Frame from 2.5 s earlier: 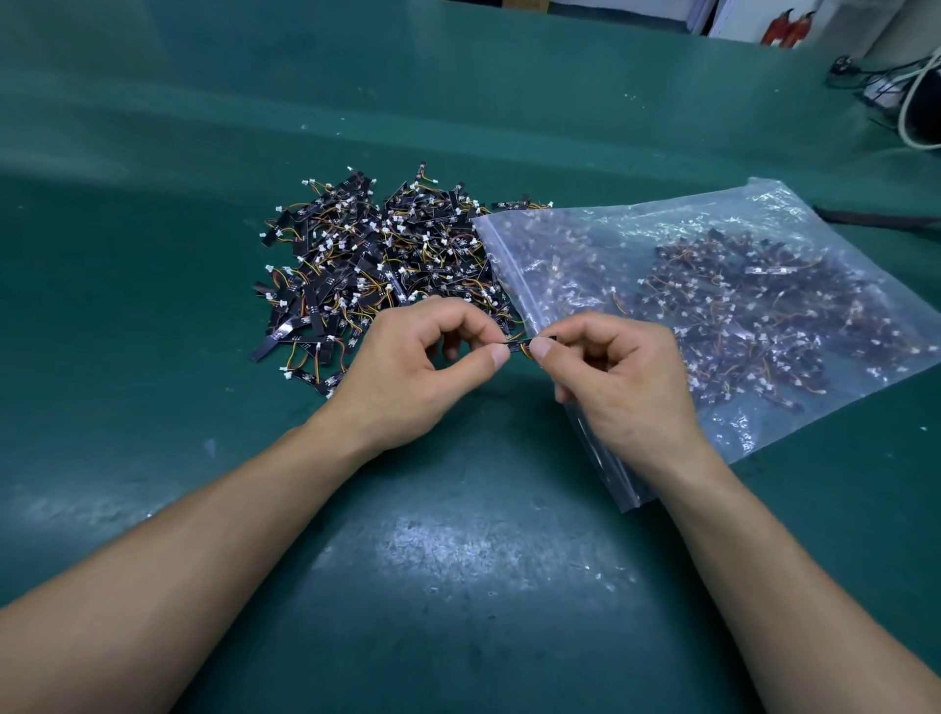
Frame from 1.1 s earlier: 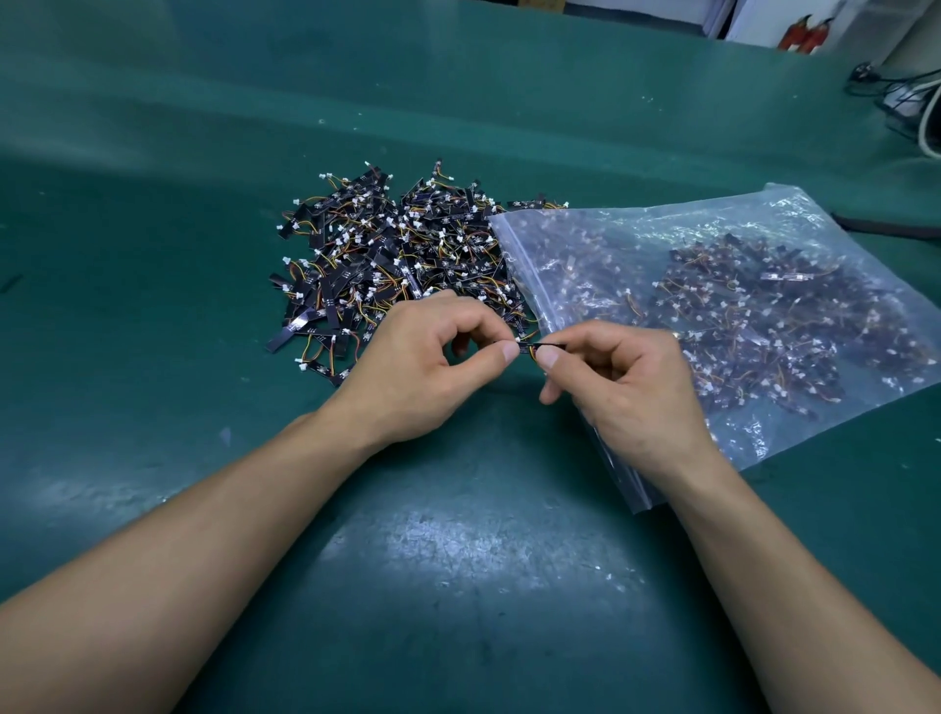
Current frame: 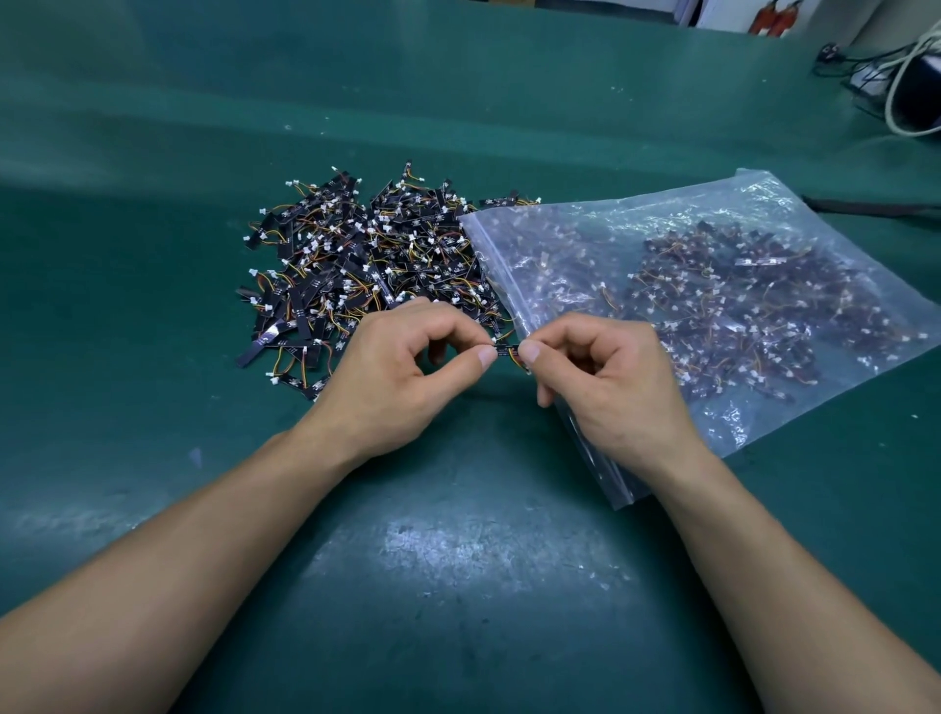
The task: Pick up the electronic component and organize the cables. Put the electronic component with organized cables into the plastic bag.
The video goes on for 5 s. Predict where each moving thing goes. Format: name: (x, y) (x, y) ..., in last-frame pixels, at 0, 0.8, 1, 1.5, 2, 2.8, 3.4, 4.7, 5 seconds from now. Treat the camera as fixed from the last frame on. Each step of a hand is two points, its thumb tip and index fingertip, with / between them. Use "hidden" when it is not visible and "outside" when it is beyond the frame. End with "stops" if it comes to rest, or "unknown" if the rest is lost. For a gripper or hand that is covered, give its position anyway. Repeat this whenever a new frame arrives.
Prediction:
small black circuit strip with orange wires: (507, 349) (501, 350) (502, 349) (491, 336) (546, 319) hidden hidden hidden hidden
small black circuit strip with orange wires: hidden hidden hidden hidden hidden hidden (419, 318) (492, 359) (505, 343)
left hand: (487, 348)/(486, 357) (487, 348)/(484, 355) (489, 347)/(488, 353) (478, 334)/(462, 356) (521, 320)/(519, 335) (495, 321)/(473, 329) (434, 319)/(417, 303) (500, 369)/(492, 314) (478, 344)/(475, 352)
right hand: (523, 341)/(520, 362) (513, 348)/(510, 361) (514, 347)/(511, 364) (541, 363)/(541, 326) (588, 328)/(574, 292) (566, 345)/(552, 326) (536, 356)/(540, 359) (511, 360)/(507, 370) (522, 347)/(522, 354)

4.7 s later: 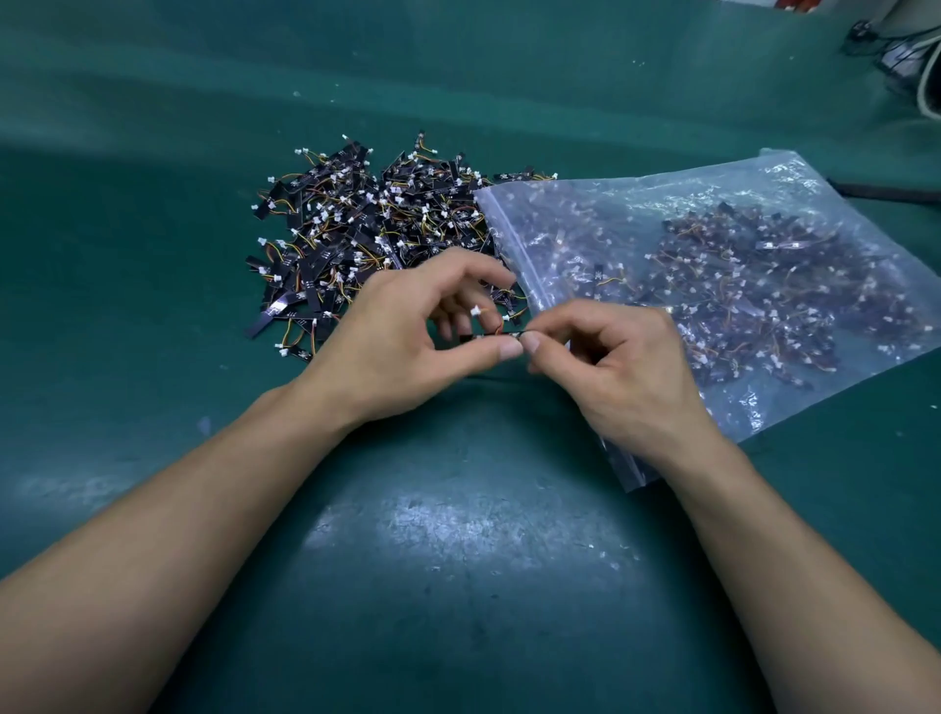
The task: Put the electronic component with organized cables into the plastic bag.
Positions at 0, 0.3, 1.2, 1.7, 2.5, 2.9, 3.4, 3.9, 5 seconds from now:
small black circuit strip with orange wires: (507, 336) (521, 319) (512, 324) (517, 333) (518, 332) (518, 327) (515, 328) stops
left hand: (516, 346)/(508, 289) (494, 319)/(490, 328) (490, 326)/(509, 316) (499, 333)/(505, 329) (501, 324)/(499, 329) (496, 318)/(492, 318) (499, 319)/(492, 328) (501, 344)/(491, 332) (497, 329)/(490, 335)
right hand: (526, 337)/(523, 347) (539, 323)/(539, 331) (536, 327)/(532, 344) (535, 332)/(530, 352) (535, 329)/(538, 329) (534, 323)/(536, 329) (535, 326)/(534, 328) (534, 327)/(531, 335) (527, 335)/(526, 345)

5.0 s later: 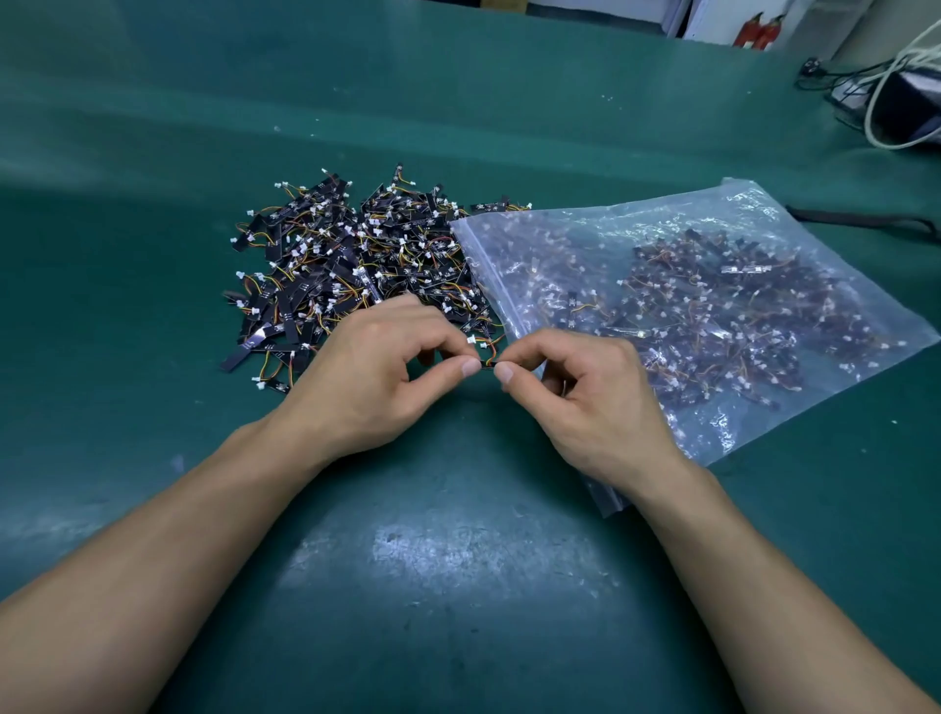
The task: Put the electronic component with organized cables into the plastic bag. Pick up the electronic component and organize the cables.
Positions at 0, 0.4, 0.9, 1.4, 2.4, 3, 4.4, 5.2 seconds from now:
small black circuit strip with orange wires: (488, 362) (486, 364) (490, 363) (486, 365) (490, 351) (504, 348) hidden hidden
left hand: (473, 359)/(466, 364) (477, 370)/(473, 357) (477, 364)/(474, 360) (480, 377)/(476, 356) (467, 350)/(457, 361) (482, 340)/(480, 348) (445, 325)/(449, 299) (454, 307)/(492, 291)
right hand: (502, 364)/(501, 373) (507, 358)/(505, 374) (504, 363)/(508, 371) (506, 361)/(509, 375) (506, 369)/(514, 345) (569, 352)/(569, 298) (525, 357)/(526, 339) (509, 352)/(521, 356)

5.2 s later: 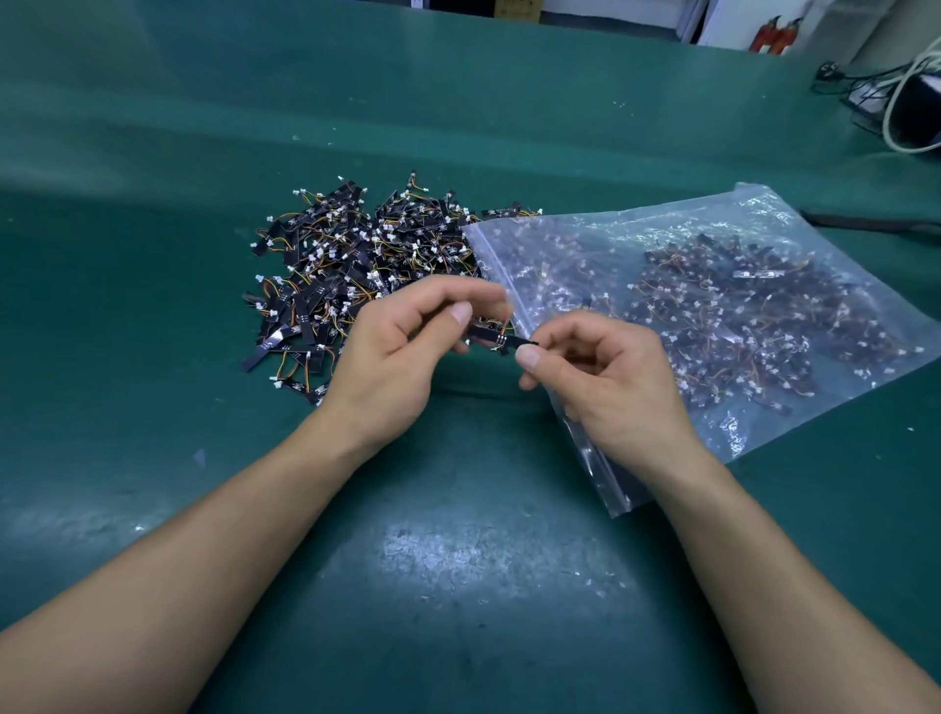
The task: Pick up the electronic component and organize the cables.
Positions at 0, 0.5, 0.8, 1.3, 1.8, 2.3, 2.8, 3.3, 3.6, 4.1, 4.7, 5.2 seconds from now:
left hand: (464, 310)/(501, 294) (490, 341)/(495, 342) (497, 343)/(495, 346) (497, 352)/(494, 340) (487, 342)/(492, 347) (490, 348)/(493, 350) (491, 349)/(496, 350) (488, 350)/(490, 350) stops
right hand: (518, 354)/(530, 358) (515, 354)/(523, 348) (521, 352)/(522, 350) (522, 350)/(525, 360) (520, 355)/(517, 366) (523, 354)/(517, 369) (520, 356)/(516, 369) (519, 353)/(510, 368) (517, 350)/(508, 362) (515, 351)/(510, 354) (520, 356)/(517, 367) (517, 356)/(511, 364)

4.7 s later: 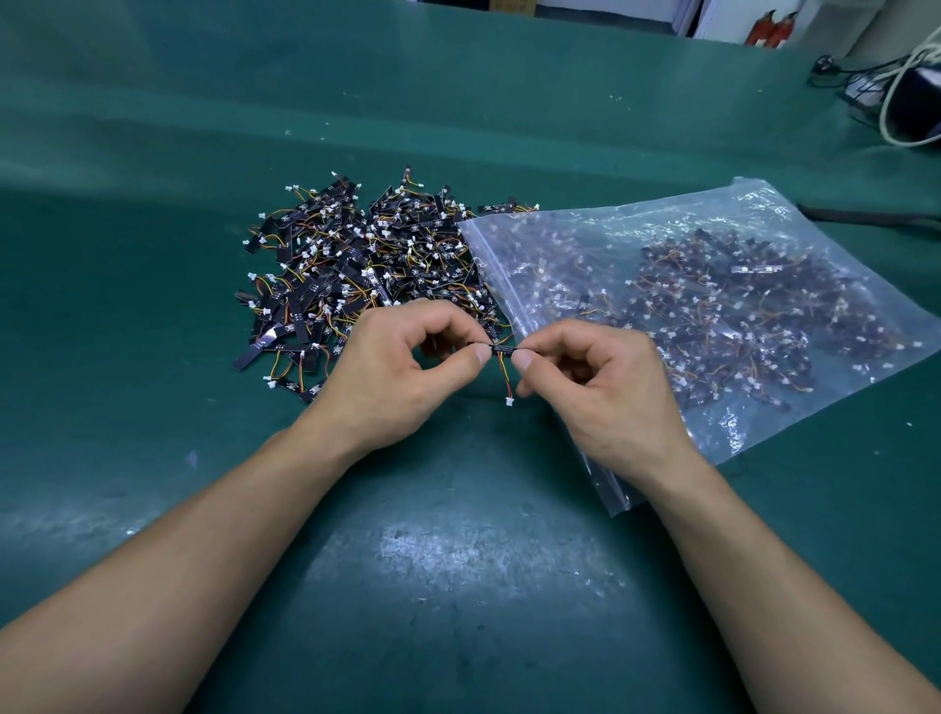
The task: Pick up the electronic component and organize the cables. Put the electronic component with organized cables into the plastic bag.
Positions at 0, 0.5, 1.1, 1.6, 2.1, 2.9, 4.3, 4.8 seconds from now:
left hand: (483, 346)/(486, 353) (481, 347)/(484, 350) (481, 350)/(484, 353) (484, 348)/(486, 355) (485, 347)/(488, 353) (480, 342)/(485, 355) (489, 356)/(482, 359) (472, 343)/(462, 348)
right hand: (517, 353)/(514, 365) (514, 354)/(508, 362) (514, 355)/(508, 371) (514, 354)/(511, 369) (517, 355)/(513, 367) (508, 365)/(510, 344) (512, 361)/(515, 354) (553, 361)/(547, 329)

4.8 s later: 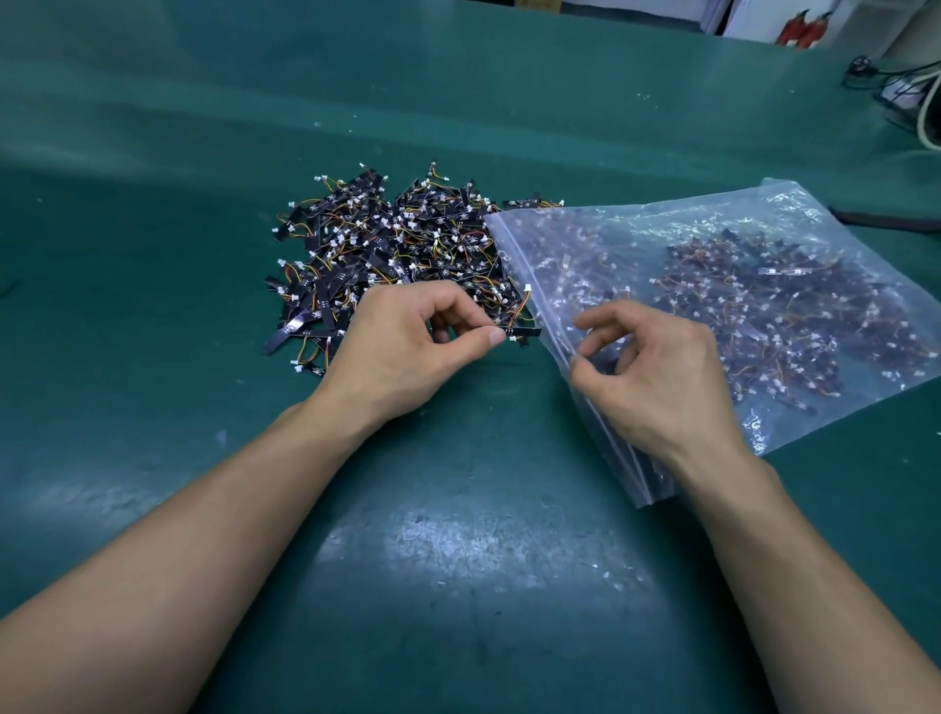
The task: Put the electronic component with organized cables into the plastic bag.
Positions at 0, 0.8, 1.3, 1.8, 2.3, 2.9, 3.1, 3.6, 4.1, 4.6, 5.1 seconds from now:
small black circuit strip with orange wires: hidden hidden hidden hidden (464, 331) (519, 362) (521, 355) (526, 354) (509, 372) (516, 346) (518, 343)
clear plastic zip bag of components: (713, 312) (737, 308) (733, 310) (713, 310) stops
left hand: (497, 335)/(487, 339) (613, 322)/(608, 338) (578, 335)/(560, 344) (438, 317)/(438, 319) (477, 332)/(472, 335) (511, 367)/(507, 351) (506, 360)/(496, 358) (505, 354)/(495, 357) (505, 341)/(504, 344) (489, 330)/(500, 312) (497, 345)/(497, 347)
right hand: (577, 356)/(571, 324) (635, 309)/(628, 277) (587, 323)/(590, 308) (571, 344)/(573, 340) (535, 357)/(536, 337) (528, 359)/(526, 367) (530, 357)/(528, 363) (533, 358)/(532, 362) (519, 376)/(516, 384) (540, 347)/(531, 355) (529, 354)/(524, 360)

